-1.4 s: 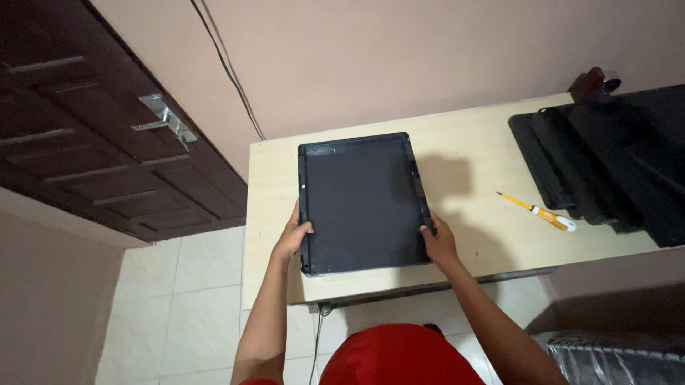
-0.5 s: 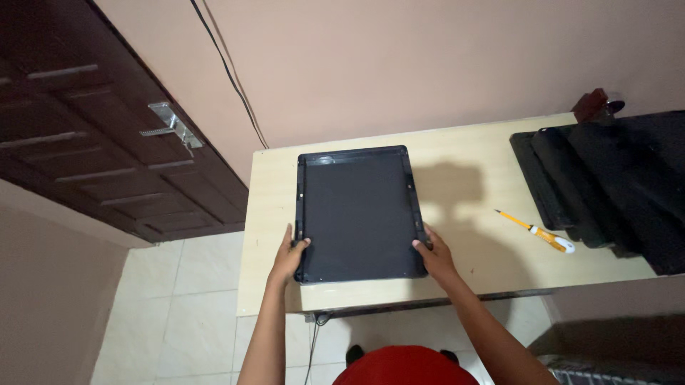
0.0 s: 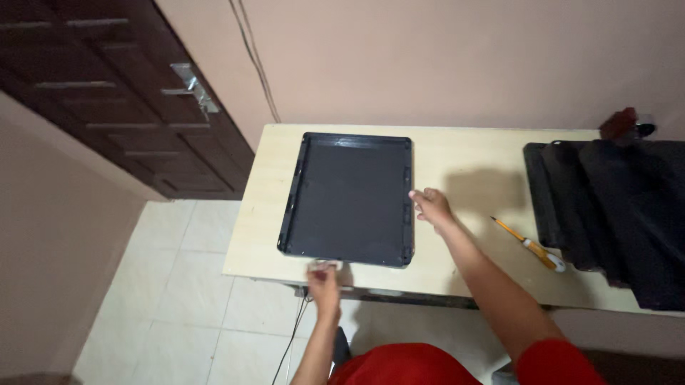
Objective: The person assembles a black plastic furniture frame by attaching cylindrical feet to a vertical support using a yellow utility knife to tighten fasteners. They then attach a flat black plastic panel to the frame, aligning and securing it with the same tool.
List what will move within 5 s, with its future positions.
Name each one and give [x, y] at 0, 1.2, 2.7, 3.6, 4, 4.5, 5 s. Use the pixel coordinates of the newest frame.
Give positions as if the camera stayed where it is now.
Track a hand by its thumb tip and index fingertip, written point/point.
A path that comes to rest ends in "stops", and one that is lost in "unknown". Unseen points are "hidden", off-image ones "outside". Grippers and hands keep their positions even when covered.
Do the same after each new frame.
black plastic base tray: [349, 197] [368, 199] [381, 199] [401, 195] stops
black ridged plastic panel with tabs: [655, 214] [655, 214] [655, 214] outside outside outside [461, 224]
left hand: [331, 262]/[318, 257] [303, 203]/[306, 189] [361, 239]/[357, 220] [469, 258]/[469, 234] [465, 257]/[465, 231] [423, 249]/[415, 226] [329, 234]/[343, 219]
right hand: [411, 194]/[417, 199] [374, 244]/[381, 240] [599, 314]/[587, 317] outside outside [673, 312]/[664, 289] [549, 321]/[531, 307]

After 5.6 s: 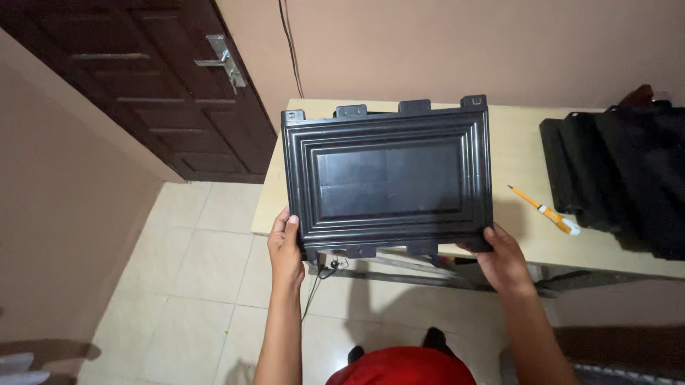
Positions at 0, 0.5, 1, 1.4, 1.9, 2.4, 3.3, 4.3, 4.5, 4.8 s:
black ridged plastic panel with tabs: [387, 180] [384, 179] [385, 165] [397, 162] [410, 161] [392, 191] [379, 192] [402, 180] [409, 181] [407, 184]
left hand: [294, 217]/[295, 203] [285, 213]/[288, 199] [291, 214]/[294, 199] [307, 218]/[309, 203] [312, 223]/[308, 209] [319, 206]/[313, 189] [336, 230]/[335, 215] [287, 229]/[309, 215] [301, 236]/[305, 213] [305, 237]/[303, 215]
right hand: [490, 227]/[472, 217] [482, 233]/[472, 220] [495, 225]/[479, 210] [416, 228]/[409, 215] [417, 226]/[415, 207] [449, 217]/[433, 191] [483, 213]/[500, 190] [486, 194]/[476, 193] [495, 199]/[483, 198] [493, 201]/[482, 200]

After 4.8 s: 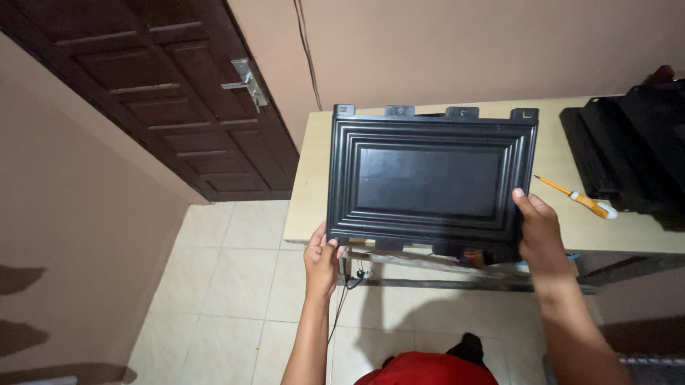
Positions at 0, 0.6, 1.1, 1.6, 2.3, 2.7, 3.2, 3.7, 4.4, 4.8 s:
black ridged plastic panel with tabs: [429, 182] [429, 179] [424, 189] [426, 227] [420, 228] [418, 234] [411, 238] [403, 221] [446, 168] [443, 168]
left hand: [333, 240]/[329, 220] [334, 227]/[334, 211] [317, 211]/[329, 199] [318, 211]/[322, 193] [327, 192]/[333, 183] [329, 181]/[334, 177] [324, 178]/[331, 179] [309, 164]/[320, 166] [323, 193]/[342, 195] [318, 211]/[331, 209]
right hand: [518, 191]/[507, 191] [524, 189]/[512, 180] [544, 191]/[515, 179] [527, 196]/[514, 174] [507, 211]/[497, 205] [507, 221]/[500, 211] [500, 225]/[492, 214] [492, 206]/[486, 200] [540, 186]/[529, 176] [541, 186]/[531, 175]

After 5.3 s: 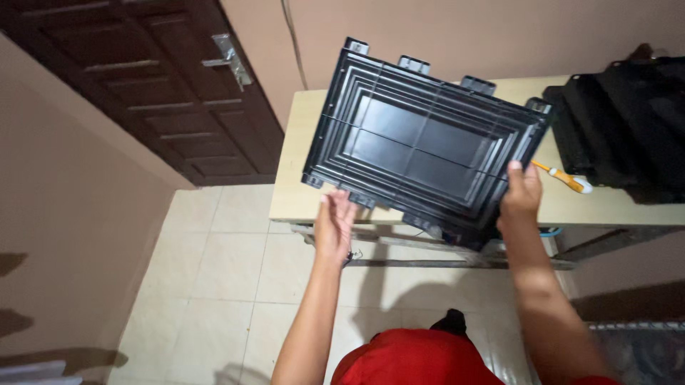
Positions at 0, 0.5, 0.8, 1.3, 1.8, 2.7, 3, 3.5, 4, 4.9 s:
black ridged plastic panel with tabs: [422, 145] [417, 130] [440, 124] [432, 121] [405, 139] [405, 135] [414, 130] [414, 123] [404, 139] [400, 148]
left hand: [324, 195]/[335, 191] [438, 243]/[399, 214] [444, 234]/[429, 199] [386, 199]/[378, 184] [333, 185]/[337, 173] [326, 178]/[329, 161] [331, 204]/[334, 151] [341, 184]/[328, 142] [334, 180]/[327, 155] [334, 180]/[324, 152]
right hand: [516, 162]/[511, 150] [494, 165]/[493, 154] [480, 190]/[489, 180] [493, 171]/[490, 155] [512, 171]/[506, 157] [493, 197]/[497, 159] [501, 191]/[503, 153] [490, 173]/[501, 132] [471, 181]/[482, 151] [468, 180]/[479, 154]

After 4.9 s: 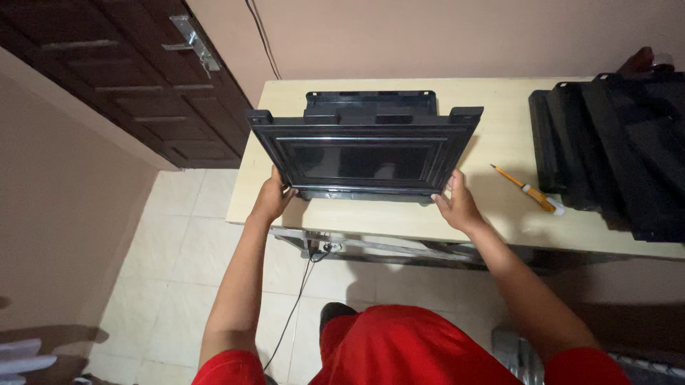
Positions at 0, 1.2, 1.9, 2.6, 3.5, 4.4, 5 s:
yellow and white screwdriver: [529, 189] [529, 189] [529, 189] [529, 189] [522, 194] [465, 183] [463, 185]
left hand: [294, 189]/[283, 159] [296, 191]/[289, 162] [296, 191]/[293, 166] [303, 184]/[249, 146] [407, 147]/[413, 99] [405, 145]/[416, 108] [406, 148]/[418, 110]
right hand: [435, 196]/[449, 168] [437, 197]/[443, 181] [435, 198]/[438, 174] [455, 192]/[460, 174] [532, 207]/[536, 202] [440, 189]/[448, 186] [437, 193]/[447, 193]

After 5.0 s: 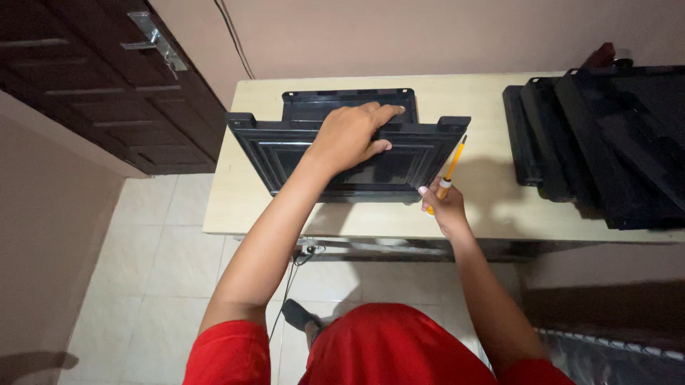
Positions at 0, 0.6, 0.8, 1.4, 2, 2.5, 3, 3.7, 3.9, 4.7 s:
black ridged plastic panel with tabs: [348, 163] [351, 168] [351, 168] [373, 172] stops
yellow and white screwdriver: [446, 182] [426, 227] [380, 233] [305, 240] [296, 244] stops
left hand: [390, 148]/[400, 109] [262, 144]/[201, 111] [260, 169]/[236, 134] [283, 197]/[279, 191] [282, 198]/[278, 195] [283, 198]/[283, 192] [286, 198]/[281, 194] [285, 199]/[280, 195] [285, 199]/[281, 194] [284, 200]/[285, 190]
right hand: [421, 191]/[431, 190] [411, 232]/[409, 224] [370, 243]/[368, 233] [312, 252]/[316, 247] [301, 252]/[303, 252] [301, 253]/[303, 248] [295, 253]/[305, 248] stops

